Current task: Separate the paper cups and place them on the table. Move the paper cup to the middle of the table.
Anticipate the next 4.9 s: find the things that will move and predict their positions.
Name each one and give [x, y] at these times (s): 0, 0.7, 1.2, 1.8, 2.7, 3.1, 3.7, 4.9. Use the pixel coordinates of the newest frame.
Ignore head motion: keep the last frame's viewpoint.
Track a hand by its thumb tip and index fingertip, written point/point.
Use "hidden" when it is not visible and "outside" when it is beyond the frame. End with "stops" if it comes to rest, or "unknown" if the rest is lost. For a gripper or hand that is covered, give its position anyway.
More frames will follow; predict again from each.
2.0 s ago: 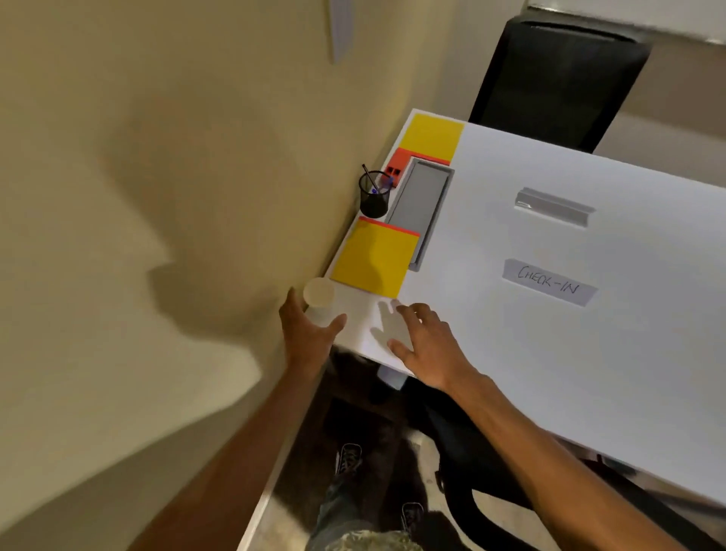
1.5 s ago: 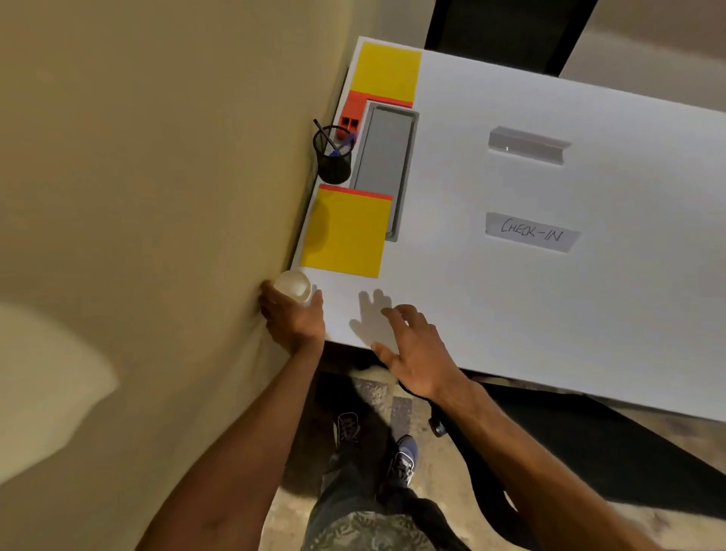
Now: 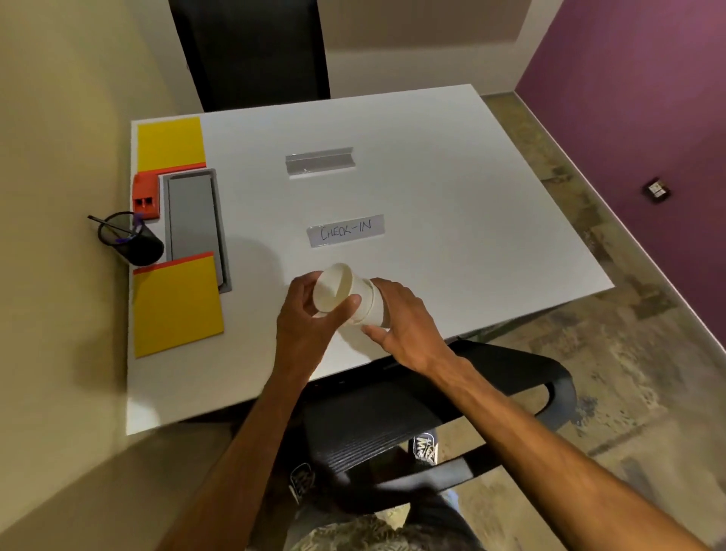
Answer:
white paper cup: [368, 304] [450, 241] [422, 222] [406, 211] stops
white paper cup: [339, 292] [419, 251] [415, 248] [401, 252] [428, 265] [493, 277] [671, 331] outside
left hand: [358, 299]/[325, 273] [435, 235]/[399, 236] [433, 239]/[398, 238] [420, 247]/[386, 247] [449, 262]/[414, 258] [519, 278]/[468, 261] [668, 351]/[617, 281] outside
right hand: [362, 329]/[371, 283] [451, 259]/[454, 223] [419, 237]/[428, 215] [403, 223]/[416, 205] [445, 286]/[428, 247] [494, 301]/[491, 250] [652, 346]/[688, 304] outside

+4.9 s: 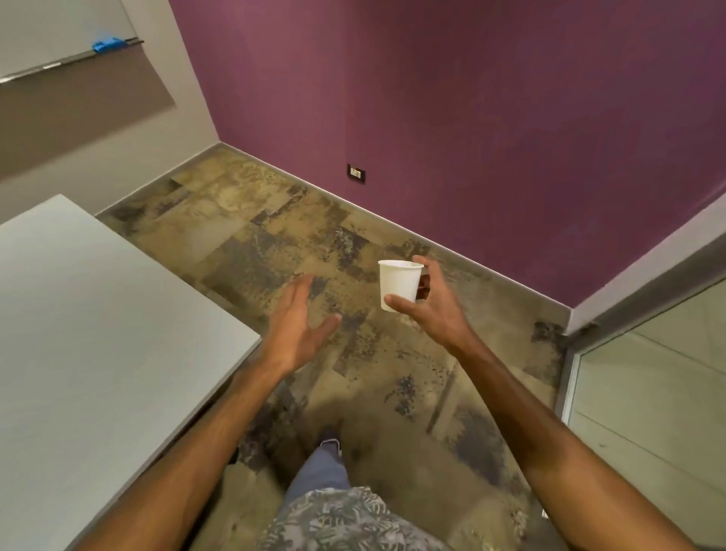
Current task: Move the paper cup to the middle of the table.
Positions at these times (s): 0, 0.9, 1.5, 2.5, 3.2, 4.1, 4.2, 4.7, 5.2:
white paper cup: [399, 284] [299, 128] [223, 77] [35, 54] outside outside outside outside outside
left hand: [341, 312]/[311, 272] [270, 152]/[242, 138] [214, 95]/[183, 86] [35, 75]/outside outside outside outside outside outside
right hand: [387, 297]/[415, 257] [292, 135]/[300, 112] [223, 83]/[219, 64] [43, 63]/[21, 43] outside outside outside outside outside

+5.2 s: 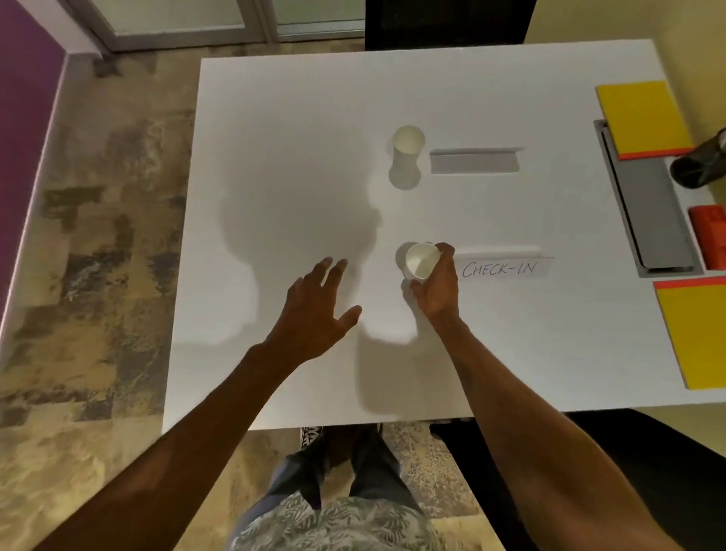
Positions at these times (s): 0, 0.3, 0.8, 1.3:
left hand: [359, 304]/[341, 256] [358, 308]/[339, 263] [357, 310]/[337, 266] [338, 313]/[314, 264]

